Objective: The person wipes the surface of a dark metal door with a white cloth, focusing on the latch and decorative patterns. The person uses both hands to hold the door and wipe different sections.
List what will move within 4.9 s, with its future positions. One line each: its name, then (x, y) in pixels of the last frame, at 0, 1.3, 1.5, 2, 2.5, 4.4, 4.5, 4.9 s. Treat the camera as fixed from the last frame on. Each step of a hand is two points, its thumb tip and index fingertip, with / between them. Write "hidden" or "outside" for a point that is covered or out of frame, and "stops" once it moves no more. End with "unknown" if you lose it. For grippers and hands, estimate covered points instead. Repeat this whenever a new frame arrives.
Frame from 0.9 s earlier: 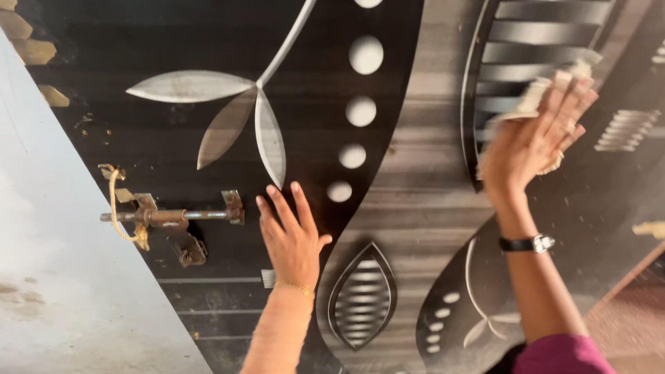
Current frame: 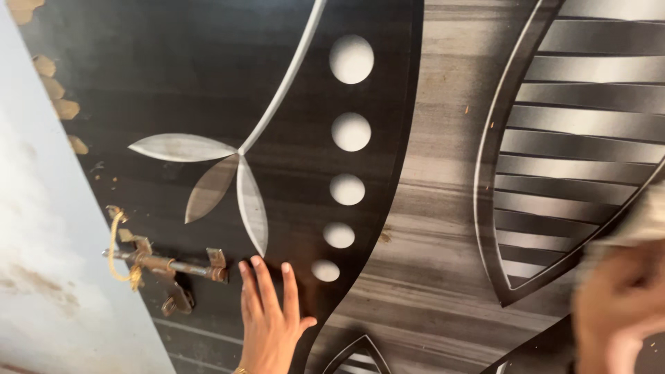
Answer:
white cloth: (636, 241) (603, 194) (418, 255) (489, 220) (571, 219) (379, 278) (459, 235) (661, 246)
left hand: (318, 320)/(287, 258) (328, 324)/(292, 261) (330, 330)/(295, 265) stops
right hand: (604, 261)/(601, 251) (505, 213)/(538, 174) (408, 288)/(403, 260) (438, 247)/(453, 217) (496, 230)/(532, 191) (381, 290)/(364, 271) (439, 260)/(437, 236) (655, 238)/(650, 240)

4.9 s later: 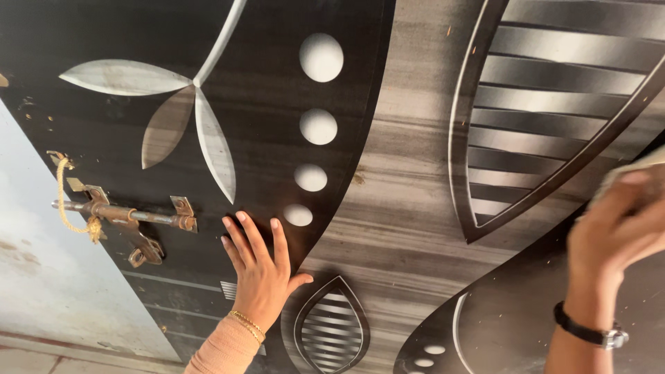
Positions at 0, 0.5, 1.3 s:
white cloth: (636, 185) (488, 166) (305, 72)
left hand: (313, 277)/(273, 218) (313, 277)/(272, 219) (277, 296)/(252, 236)
right hand: (632, 177)/(626, 180) (442, 189)/(453, 151) (272, 128)/(250, 72)

